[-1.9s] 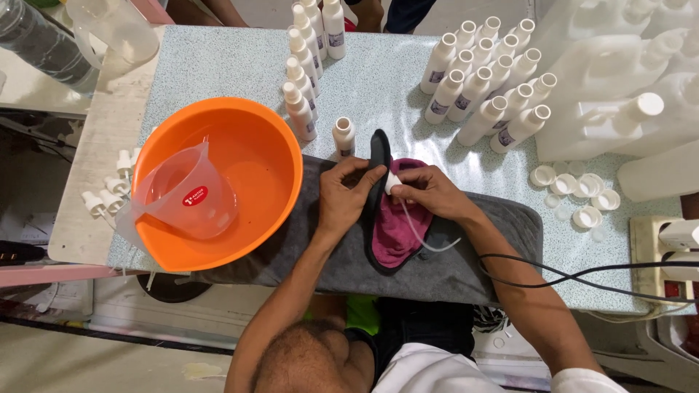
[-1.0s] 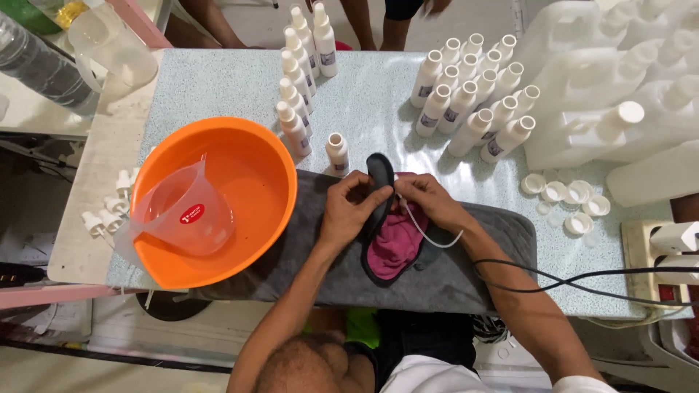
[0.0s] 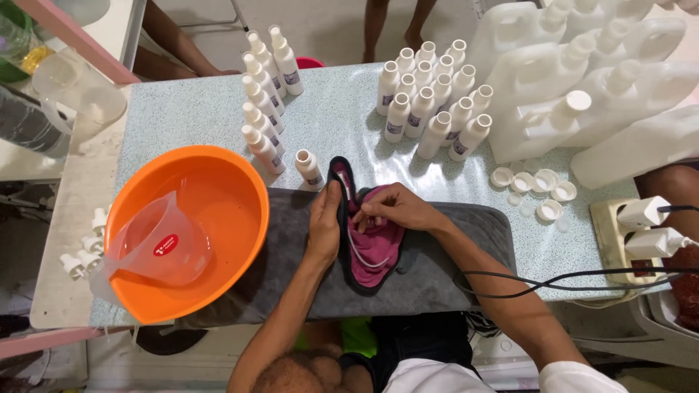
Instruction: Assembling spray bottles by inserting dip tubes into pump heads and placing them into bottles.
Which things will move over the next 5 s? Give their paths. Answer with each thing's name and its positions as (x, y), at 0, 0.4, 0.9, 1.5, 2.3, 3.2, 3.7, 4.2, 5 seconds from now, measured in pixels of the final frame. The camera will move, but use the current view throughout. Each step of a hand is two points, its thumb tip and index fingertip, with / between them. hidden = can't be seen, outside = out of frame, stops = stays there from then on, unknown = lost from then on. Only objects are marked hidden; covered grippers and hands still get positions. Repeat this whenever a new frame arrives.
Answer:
white spray pump head with dip tube: (351, 204) (360, 205) (359, 206) (358, 210) (357, 202) (357, 191) (357, 197) (358, 196) (352, 183)
left hand: (331, 190)/(346, 185) (351, 194)/(358, 190) (349, 197)/(354, 184) (332, 198)/(344, 188) (334, 189)/(349, 200) (328, 180)/(336, 187) (346, 182)/(343, 191) (345, 187)/(340, 186) (347, 190)/(341, 189)
right hand: (356, 206)/(359, 224) (365, 191)/(364, 210) (359, 202)/(361, 213) (359, 193)/(359, 210) (358, 196)/(363, 196) (361, 193)/(358, 188) (359, 199)/(356, 189) (361, 196)/(357, 179) (356, 195)/(347, 178)

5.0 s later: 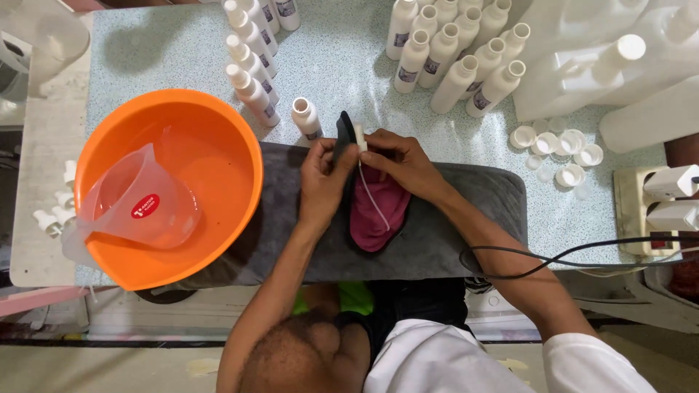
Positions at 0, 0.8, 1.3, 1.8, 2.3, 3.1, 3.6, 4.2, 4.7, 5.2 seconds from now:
white spray pump head with dip tube: (360, 140) (367, 140) (366, 142) (365, 147) (360, 145) (366, 147) (379, 161) (379, 166) (367, 158) (365, 157)
pink and dark gray cloth: (374, 194) (376, 198) (374, 198) (375, 197) (374, 199) (374, 204) (380, 210) (379, 211) (376, 206) (374, 207)
left hand: (355, 148)/(348, 147) (354, 145)/(360, 158) (351, 145)/(355, 161) (352, 142)/(356, 159) (346, 142)/(353, 154) (354, 149)/(355, 161) (357, 161)/(353, 173) (360, 161)/(351, 169) (352, 148)/(352, 165) (353, 148)/(352, 163)
right hand: (365, 154)/(355, 134) (370, 151)/(360, 132) (371, 153)/(361, 135) (367, 160)/(360, 144) (361, 157)/(355, 143) (365, 156)/(361, 145) (384, 169)/(375, 159) (389, 178)/(376, 172) (373, 168)/(364, 159) (375, 164)/(362, 158)

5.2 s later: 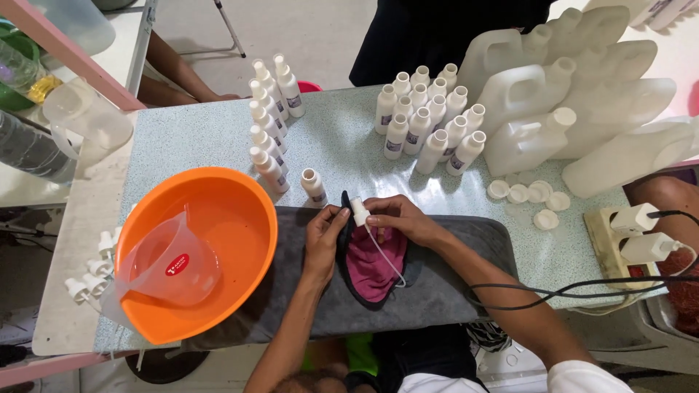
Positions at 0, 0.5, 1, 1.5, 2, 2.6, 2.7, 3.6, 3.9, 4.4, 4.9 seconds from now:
left hand: (349, 207)/(349, 219) (348, 207)/(348, 219) (346, 207)/(348, 219) (351, 210)/(350, 218) (358, 215)/(354, 224) (361, 217)/(353, 227) (362, 216)/(355, 227) (359, 220)/(348, 226) (373, 259)/(357, 227) (141, 138)/(145, 100) (135, 134)/(133, 139)

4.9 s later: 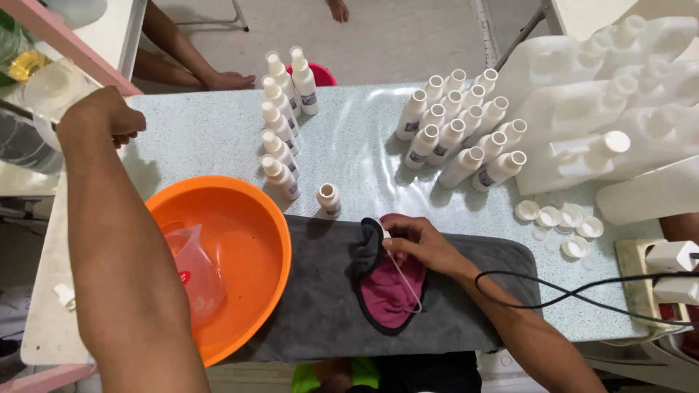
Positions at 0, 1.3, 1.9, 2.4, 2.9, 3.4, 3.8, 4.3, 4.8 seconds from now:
white spray pump head with dip tube: (386, 237) (391, 236) (387, 222) (389, 217) (393, 243) (391, 252) (390, 252) (390, 262) (390, 244)
pink and dark gray cloth: (388, 279) (388, 279) (393, 278) (389, 269) (391, 263) (390, 266) (392, 265) (389, 264) (392, 269)
left hand: (129, 132)/(126, 138) outside/(444, 297) (390, 242)/(377, 239) (373, 248)/(368, 246) (374, 238)/(373, 229) (377, 233)/(379, 257) (376, 232)/(376, 257) (379, 230)/(380, 254) (373, 234)/(384, 250)
right hand: (382, 242)/(375, 239) (391, 237)/(385, 232) (395, 224)/(383, 220) (399, 223)/(385, 220) (392, 233)/(382, 223) (382, 243)/(375, 225) (382, 243)/(376, 224) (377, 243)/(376, 232) (378, 248)/(377, 227)

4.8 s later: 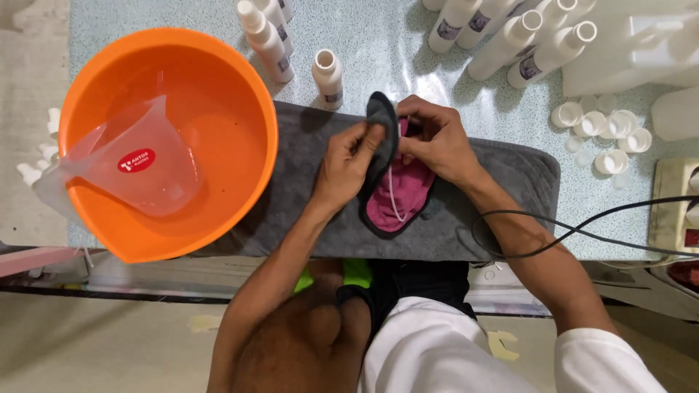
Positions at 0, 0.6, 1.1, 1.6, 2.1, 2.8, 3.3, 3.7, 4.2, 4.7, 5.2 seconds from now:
white spray pump head with dip tube: (398, 140) (392, 124) (391, 125) (395, 130) (393, 133) (390, 131) (385, 128) stops
left hand: (380, 124)/(391, 147) (372, 129)/(387, 138) (372, 128)/(380, 144) (381, 131)/(391, 138) (376, 130)/(384, 141) (377, 130)/(385, 147) (367, 124)/(373, 152) (373, 124)/(377, 150) (374, 124)/(376, 149) (364, 124)/(370, 151) (372, 127)/(379, 150)

